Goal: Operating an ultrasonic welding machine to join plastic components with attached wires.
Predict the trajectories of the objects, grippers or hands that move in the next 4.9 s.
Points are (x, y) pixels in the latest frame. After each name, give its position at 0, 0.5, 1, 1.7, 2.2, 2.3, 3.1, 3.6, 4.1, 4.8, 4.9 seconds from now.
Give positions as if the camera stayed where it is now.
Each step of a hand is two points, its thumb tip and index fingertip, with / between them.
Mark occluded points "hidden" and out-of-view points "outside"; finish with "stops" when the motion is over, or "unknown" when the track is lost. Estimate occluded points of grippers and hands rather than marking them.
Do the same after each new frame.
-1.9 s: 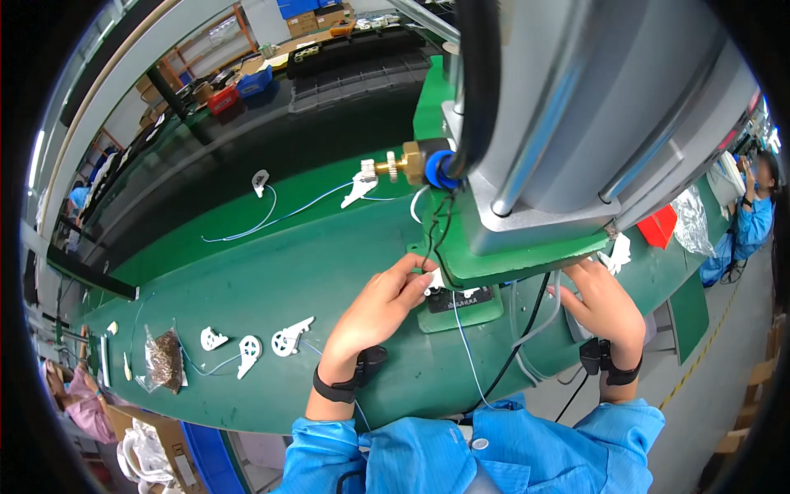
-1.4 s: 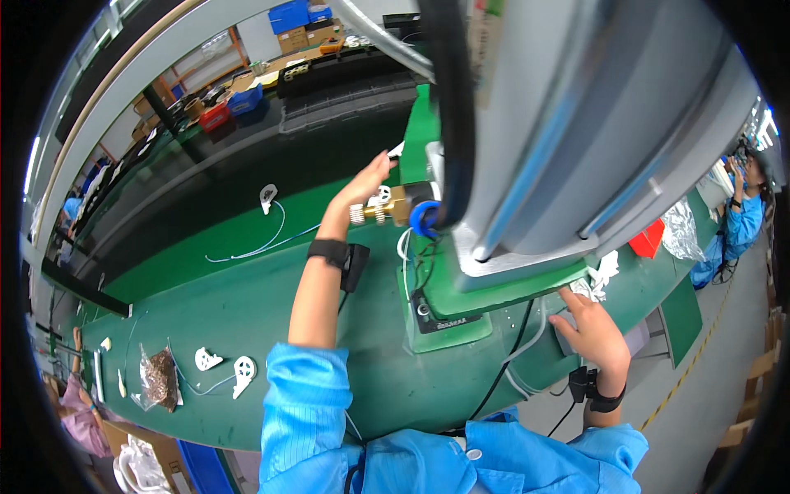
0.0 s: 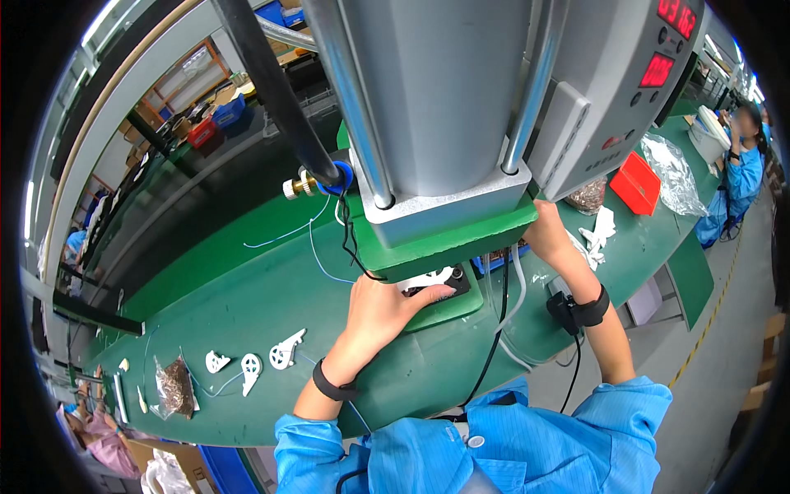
white plastic housing with wire: hidden hidden hidden hidden hidden hidden hidden hidden (302, 307) (386, 286) (419, 282)
left hand: (449, 290)/(428, 260) (440, 294)/(422, 255) (443, 292)/(433, 261) (421, 287)/(412, 279) (417, 286)/(407, 287) (418, 286)/(411, 285) (335, 208)/(332, 202) (332, 297)/(336, 290) (311, 303)/(283, 303) (404, 299)/(379, 243) (432, 292)/(418, 252)
right hand: (506, 219)/(508, 214) (481, 239)/(470, 222) (445, 269)/(431, 248) (564, 278)/(582, 238) (583, 273)/(596, 229) (586, 275)/(601, 231) (601, 321)/(622, 284) (592, 322)/(611, 281) (548, 272)/(542, 234) (503, 230)/(500, 227) (504, 224)/(503, 219)

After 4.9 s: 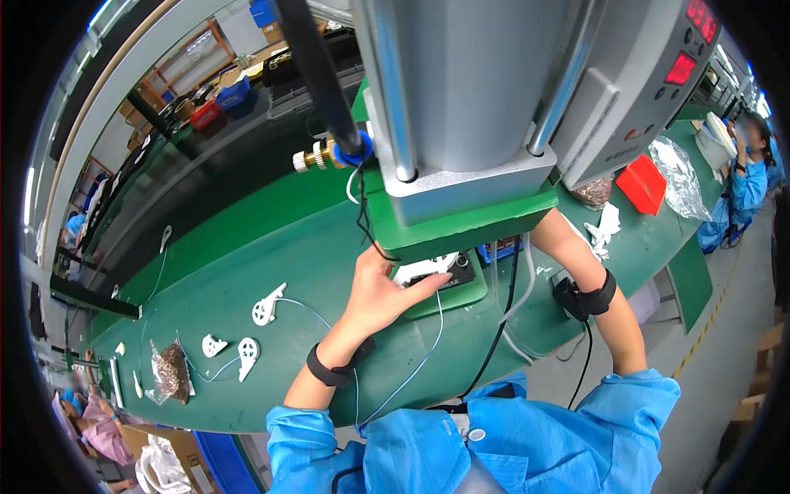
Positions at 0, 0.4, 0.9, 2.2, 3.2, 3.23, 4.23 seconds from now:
white plastic housing with wire: (426, 268) (437, 267) (435, 265) (430, 272) (313, 149) stops
white plastic housing with wire: (267, 306) (267, 306) (267, 306) (267, 306) (289, 291) (294, 295) (330, 302)
left hand: (438, 279)/(425, 237) (448, 285)/(435, 240) (452, 278)/(439, 248) (412, 279)/(409, 289) (288, 301)/(274, 295) (293, 302)/(282, 291) (337, 301)/(338, 272)
right hand: (512, 214)/(510, 209) (524, 206)/(523, 194) (448, 250)/(445, 232) (575, 261)/(582, 223) (535, 242)/(534, 225) (528, 239)/(526, 224) (509, 225)/(503, 218)

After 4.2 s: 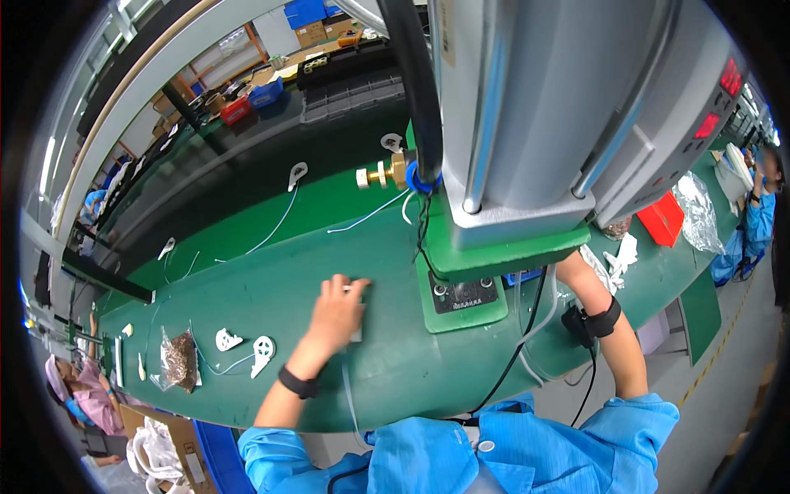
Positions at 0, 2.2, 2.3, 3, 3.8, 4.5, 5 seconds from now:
white plastic housing with wire: (353, 309) (268, 300) stops
white plastic housing with wire: (298, 174) (468, 283) (468, 285) (469, 287) (456, 286) (453, 282) (391, 258)
left hand: (359, 308)/(363, 280) (482, 297)/(466, 251) (482, 299)/(465, 250) (481, 297)/(468, 258) (442, 294)/(441, 267) (438, 286)/(430, 289) (363, 261)/(368, 278)
right hand: (534, 249)/(529, 242) (536, 267)/(532, 251) (534, 269)/(530, 252) (497, 273)/(501, 254) (612, 277)/(627, 237) (528, 255)/(528, 251) (540, 257)/(535, 250)

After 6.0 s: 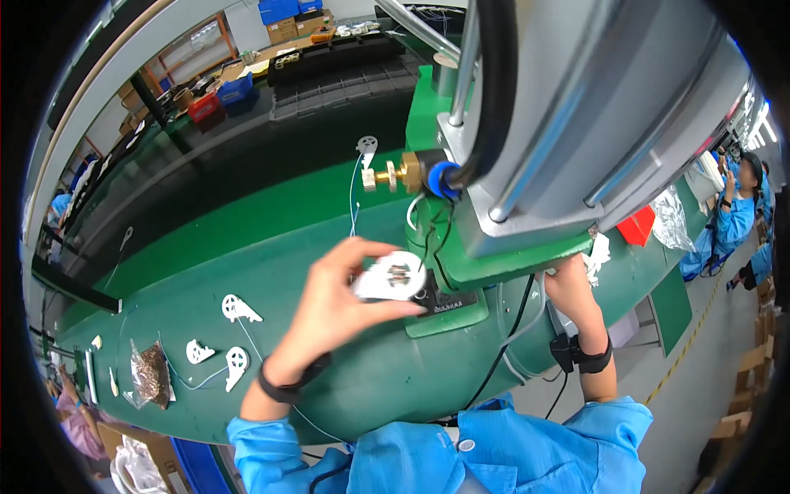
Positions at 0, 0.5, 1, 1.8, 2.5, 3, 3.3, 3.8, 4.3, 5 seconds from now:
white plastic housing with wire: (238, 309) (238, 309) (238, 309) (238, 309) (238, 309) (238, 309) (233, 295) (245, 272) (454, 285) (450, 288)
white plastic housing with wire: (393, 277) (460, 290) (457, 288) (444, 289) (440, 279) (319, 140) (319, 140) hidden hidden hidden
left hand: (415, 308)/(395, 258) (466, 301)/(446, 261) (465, 306)/(448, 271) (450, 299)/(429, 261) (424, 280)/(434, 272) (264, 255)/(232, 258) (254, 302)/(233, 292) (247, 271)/(232, 267) (433, 268)/(430, 261) (461, 287)/(448, 267)
right hand: (534, 269)/(535, 258) (544, 281)/(540, 270) (468, 272)/(467, 262) (566, 295)/(590, 262) (507, 252)/(499, 246) (538, 269)/(531, 256) (527, 256)/(526, 248) (535, 270)/(531, 263) (530, 278)/(527, 270) (501, 259)/(500, 247)

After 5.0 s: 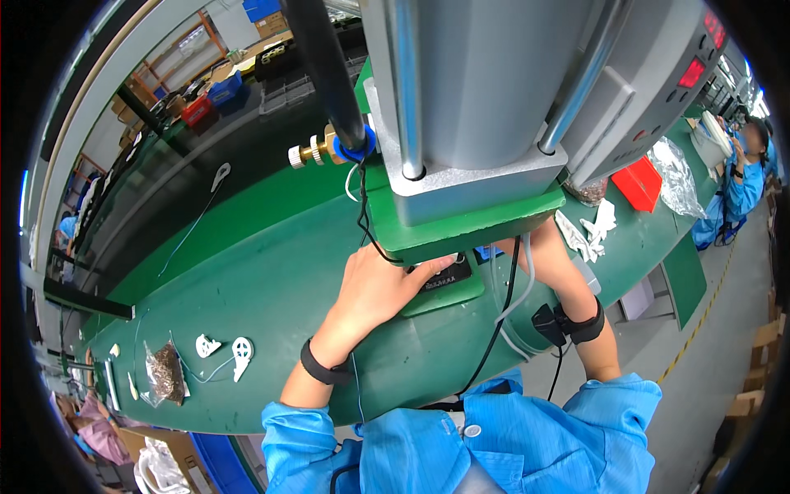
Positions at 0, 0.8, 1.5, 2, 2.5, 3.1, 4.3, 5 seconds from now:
white plastic housing with wire: (428, 263) (432, 264) (424, 272) (419, 268) (419, 264) (392, 245) hidden hidden
white plastic housing with wire: (221, 175) (221, 175) (221, 175) (221, 175) (221, 175) (221, 175) (337, 215) (398, 260)
left hand: (447, 262)/(434, 242) (449, 267)/(432, 253) (431, 284)/(416, 251) (423, 277)/(400, 266) (409, 265)/(411, 248) (402, 247)/(421, 230) (316, 276)/(312, 273) (403, 274)/(387, 235)
right hand: (488, 230)/(487, 217) (444, 253)/(439, 237) (578, 247)/(601, 215) (544, 254)/(535, 236) (486, 221)/(477, 201) (552, 239)/(549, 229) (553, 253)/(550, 245) (544, 257)/(542, 247)

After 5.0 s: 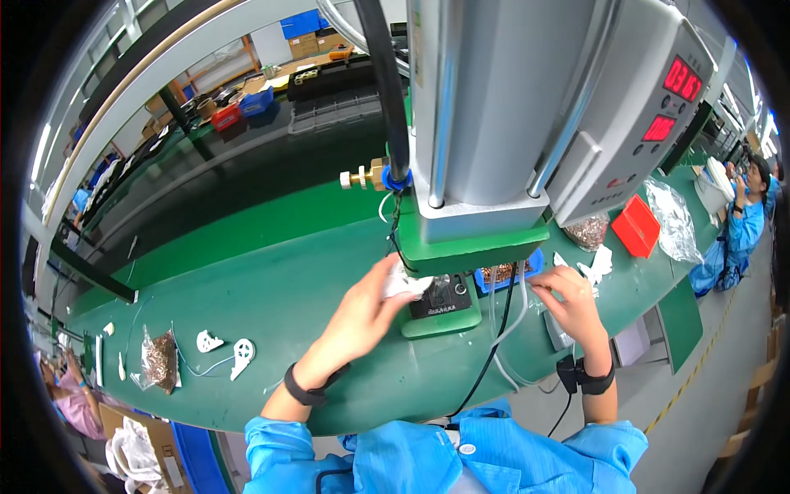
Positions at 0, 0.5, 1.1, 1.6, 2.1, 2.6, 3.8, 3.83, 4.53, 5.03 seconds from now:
white plastic housing with wire: (242, 356) (242, 356) (242, 356) (242, 356) (242, 356) (242, 356) (242, 356) (243, 348) (435, 285) (433, 289)
white plastic housing with wire: (406, 283) (434, 287) (438, 292) (436, 296) (434, 300) (427, 297) (373, 153) (373, 153) (373, 153) hidden
left hand: (408, 297)/(398, 261) (438, 295)/(435, 275) (441, 299)/(437, 263) (439, 296)/(435, 271) (423, 299)/(418, 263) (424, 307)/(405, 286) (268, 332)/(243, 311) (264, 340)/(240, 323) (432, 270)/(433, 260) (448, 302)/(437, 267)
right hand: (538, 294)/(538, 284) (509, 290)/(507, 278) (468, 277)/(470, 259) (455, 284)/(449, 269) (574, 294)/(599, 265) (552, 305)/(554, 269) (535, 261)/(533, 253) (535, 259)/(534, 250) (563, 276)/(565, 267) (544, 273)/(544, 262)

